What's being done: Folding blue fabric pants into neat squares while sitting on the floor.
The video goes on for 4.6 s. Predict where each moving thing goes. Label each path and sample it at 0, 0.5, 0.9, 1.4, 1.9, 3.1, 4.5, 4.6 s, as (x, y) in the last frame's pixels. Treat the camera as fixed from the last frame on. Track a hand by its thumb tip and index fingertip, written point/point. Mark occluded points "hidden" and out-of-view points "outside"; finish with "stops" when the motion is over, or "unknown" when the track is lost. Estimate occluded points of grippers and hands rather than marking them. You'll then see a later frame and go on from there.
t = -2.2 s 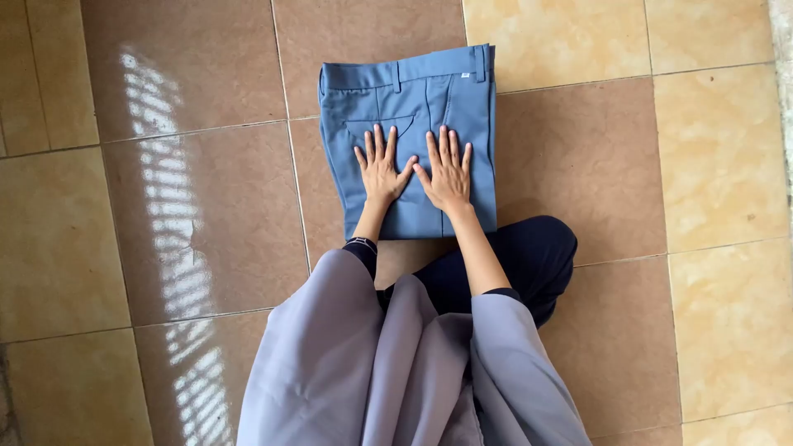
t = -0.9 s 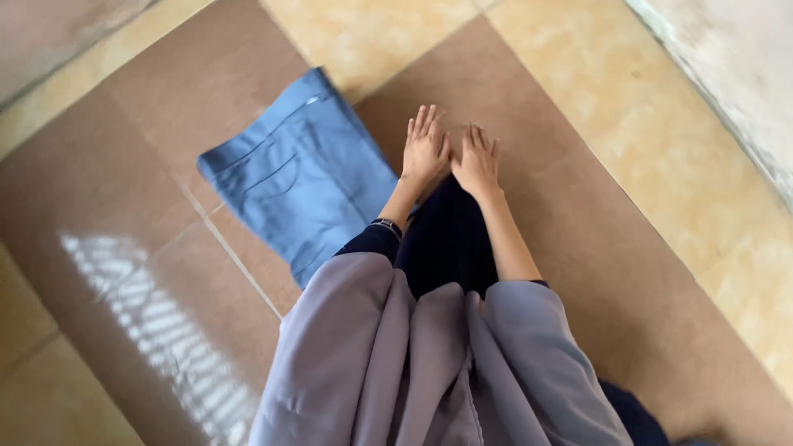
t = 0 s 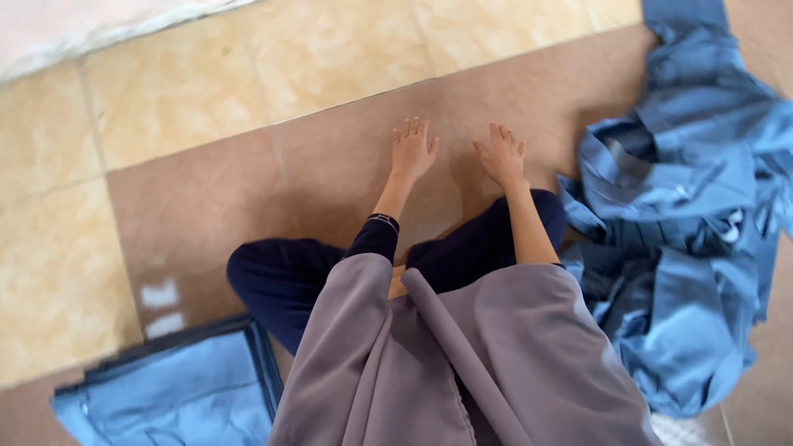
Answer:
blue pants: (682, 149) (682, 149) (682, 149) (696, 174) (722, 177) (712, 193) (363, 99) (360, 106)
left hand: (435, 140)/(425, 122) (557, 172)/(554, 153) (612, 201)/(611, 182) (633, 197)/(587, 175) (626, 189)/(628, 190) (627, 235)/(661, 215) (368, 144)/(333, 129) (362, 151)/(328, 139)
right hand: (474, 139)/(493, 125) (587, 183)/(608, 180) (618, 208)/(634, 201) (599, 207)/(599, 202) (657, 219)/(640, 220) (713, 221)/(674, 202) (374, 110)/(379, 83) (363, 119)/(370, 97)

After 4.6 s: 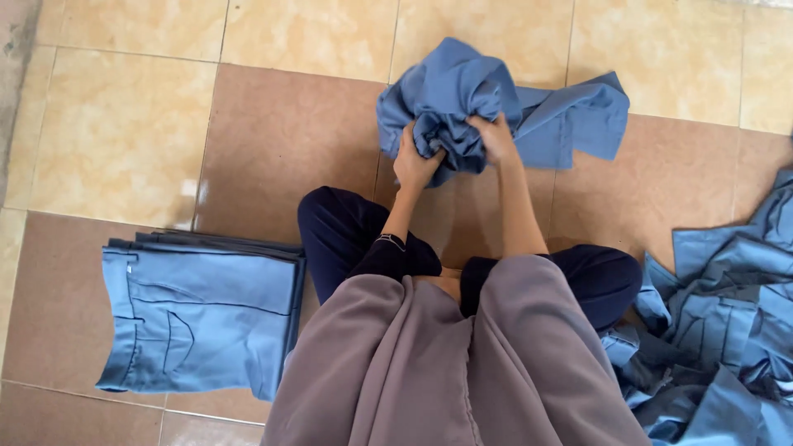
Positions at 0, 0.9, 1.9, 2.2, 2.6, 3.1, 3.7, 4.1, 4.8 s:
blue pants: (468, 105) (456, 117) (491, 125) (486, 129) (490, 129) (477, 119) (475, 129) stops
left hand: (444, 148)/(418, 121) (431, 136)/(412, 127) (457, 192)/(430, 155) (441, 201)/(439, 154) (430, 159)/(433, 150) (417, 98)/(422, 91) (418, 102)/(433, 87) (413, 94)/(416, 83) (410, 99)/(416, 87)
right hand: (461, 117)/(476, 100) (417, 204)/(461, 192) (559, 156)/(571, 157) (527, 176)/(549, 160) (557, 177)/(561, 158) (518, 163)/(502, 127) (501, 169)/(482, 151) (468, 194)/(461, 171) (491, 171)/(498, 142)

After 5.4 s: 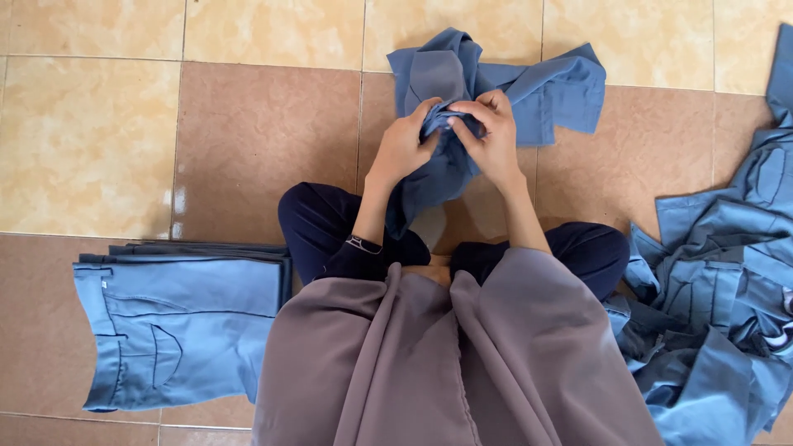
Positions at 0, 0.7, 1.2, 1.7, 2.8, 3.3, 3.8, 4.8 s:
blue pants: (454, 111) (438, 97) (424, 113) (467, 87) (456, 110) (425, 107) (417, 118) (390, 116)
left hand: (436, 130)/(441, 95) (398, 110)/(421, 104) (369, 90)/(379, 81) (338, 42)/(338, 30) (411, 182)/(409, 149) (354, 157)/(341, 137) (422, 191)/(422, 156) (320, 127)/(317, 110)
right hand: (453, 113)/(451, 105) (455, 152)/(453, 134) (462, 158)/(465, 153) (603, 59)/(610, 49) (465, 158)/(471, 158) (483, 161)/(481, 162) (454, 170)/(452, 170) (501, 165)/(502, 159)

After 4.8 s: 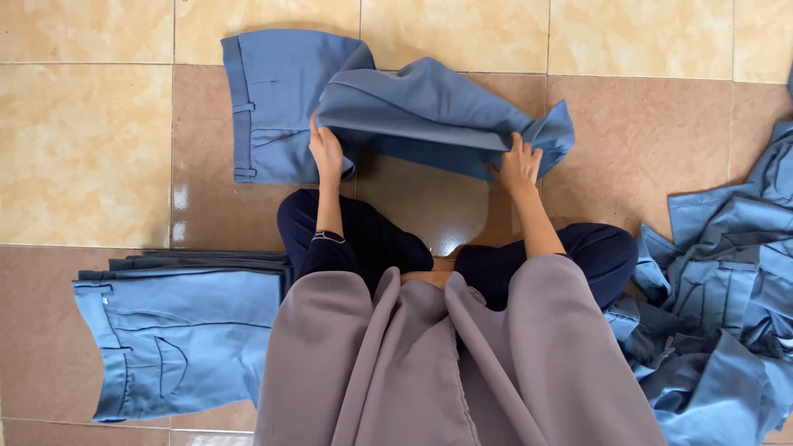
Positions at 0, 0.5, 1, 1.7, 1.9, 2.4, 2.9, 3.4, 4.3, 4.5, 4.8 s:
blue pants: (390, 111) (383, 119) (384, 116) (372, 122) (375, 120) (379, 122) (377, 122) (383, 125) (408, 131) (417, 133) (399, 130)
left hand: (318, 126)/(314, 108) (298, 142)/(312, 138) (301, 145)/(317, 136) (298, 147)/(315, 137) (299, 147)/(316, 137) (298, 149)/(316, 141) (297, 147)/(314, 138) (301, 144)/(313, 142) (399, 195)/(399, 163) (414, 184)/(397, 141) (398, 170)/(372, 137)
right hand: (507, 159)/(508, 152) (488, 190)/(491, 188) (567, 103)/(570, 89) (488, 160)/(501, 165) (485, 169)/(500, 177) (531, 139)/(548, 139) (515, 158)/(529, 160) (542, 109)/(549, 105) (568, 157)/(591, 154) (598, 163)/(625, 158) (584, 175)/(604, 166)

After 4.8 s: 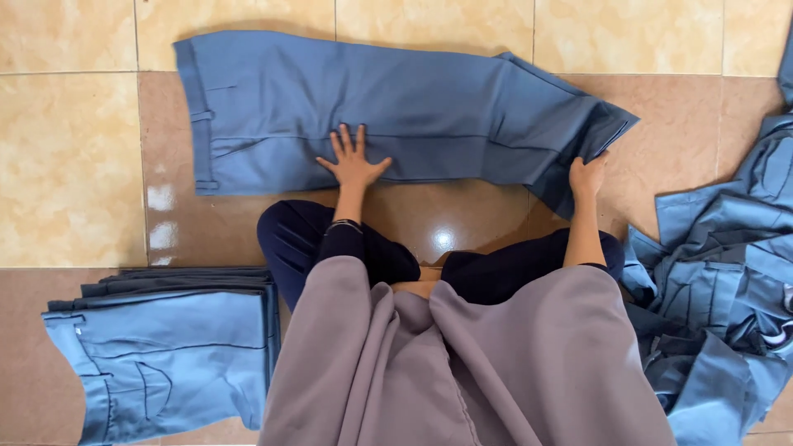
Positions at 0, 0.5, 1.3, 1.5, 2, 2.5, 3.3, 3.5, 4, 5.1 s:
blue pants: (390, 118) (342, 128) (317, 122) (318, 123) (311, 122) (313, 125) (316, 119) (318, 120) (334, 118) (304, 126)
left hand: (391, 160)/(362, 126) (360, 150)/(326, 114) (344, 153)/(308, 119) (379, 158)/(358, 124) (363, 138)/(356, 112) (377, 151)/(355, 120) (364, 155)/(330, 121) (370, 160)/(337, 125) (401, 160)/(377, 128) (486, 151)/(474, 146)
right hand: (581, 159)/(601, 149) (562, 159)/(581, 152) (504, 158)/(523, 162) (511, 157)/(522, 155) (497, 125)/(517, 112) (517, 139)/(528, 137) (505, 159)/(526, 160) (516, 156)/(534, 151) (558, 158)/(576, 156) (472, 168)/(480, 147)

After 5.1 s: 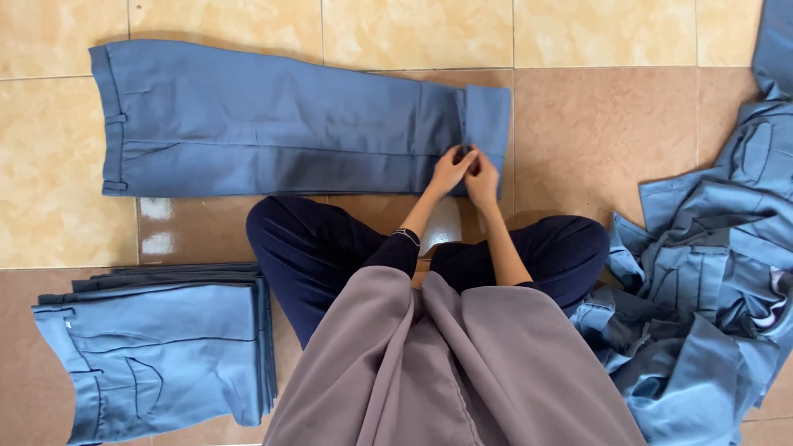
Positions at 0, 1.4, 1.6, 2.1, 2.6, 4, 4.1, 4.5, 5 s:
blue pants: (297, 128) (342, 132) (344, 130) (330, 129) (346, 129) (365, 128) (365, 128) (414, 131) (406, 138)
left hand: (477, 152)/(465, 147) (461, 175)/(469, 151) (455, 167)/(467, 150) (377, 161)/(387, 142) (395, 163)/(403, 144) (375, 166)/(376, 144) (376, 166)/(376, 144) (424, 178)/(423, 154) (477, 162)/(472, 156)
right hand: (464, 168)/(472, 147) (527, 166)/(534, 167) (529, 160)/(534, 162) (490, 162)/(499, 156) (511, 156)/(522, 152) (511, 158)/(522, 153) (512, 159)/(522, 155) (562, 153)/(565, 143) (503, 155)/(523, 148)

